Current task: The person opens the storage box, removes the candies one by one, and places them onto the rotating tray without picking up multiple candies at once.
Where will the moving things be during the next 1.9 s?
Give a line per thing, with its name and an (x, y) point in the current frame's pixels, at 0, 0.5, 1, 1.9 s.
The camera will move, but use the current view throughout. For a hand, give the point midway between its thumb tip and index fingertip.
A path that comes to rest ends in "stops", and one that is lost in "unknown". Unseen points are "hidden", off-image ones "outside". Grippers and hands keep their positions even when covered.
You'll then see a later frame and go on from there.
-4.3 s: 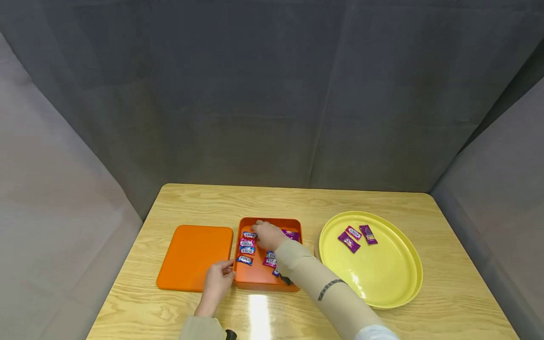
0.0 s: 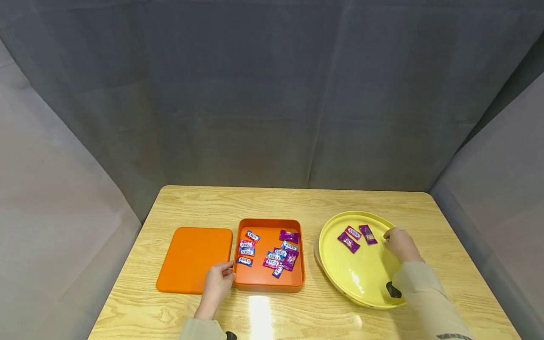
blue candy with white label: (385, 240) (380, 244) (376, 249) (381, 249)
right hand: (390, 237) (388, 247) (382, 246) (327, 209)

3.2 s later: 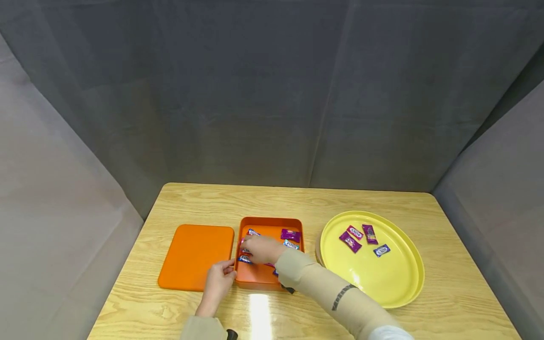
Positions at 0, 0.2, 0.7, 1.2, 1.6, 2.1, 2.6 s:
blue candy with white label: (245, 259) (245, 259) (244, 260) (246, 262) (248, 263) (254, 248) (279, 225)
right hand: (254, 253) (253, 259) (254, 261) (255, 261) (257, 261) (263, 251) (284, 226)

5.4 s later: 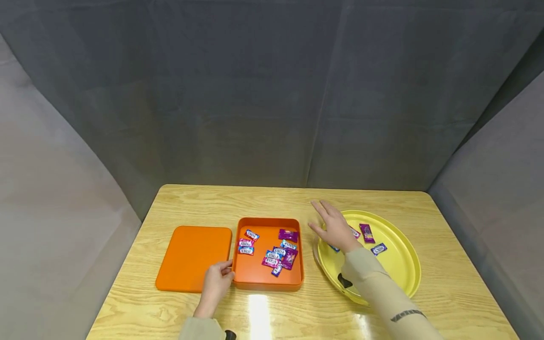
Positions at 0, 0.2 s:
right hand: (317, 212) (300, 212)

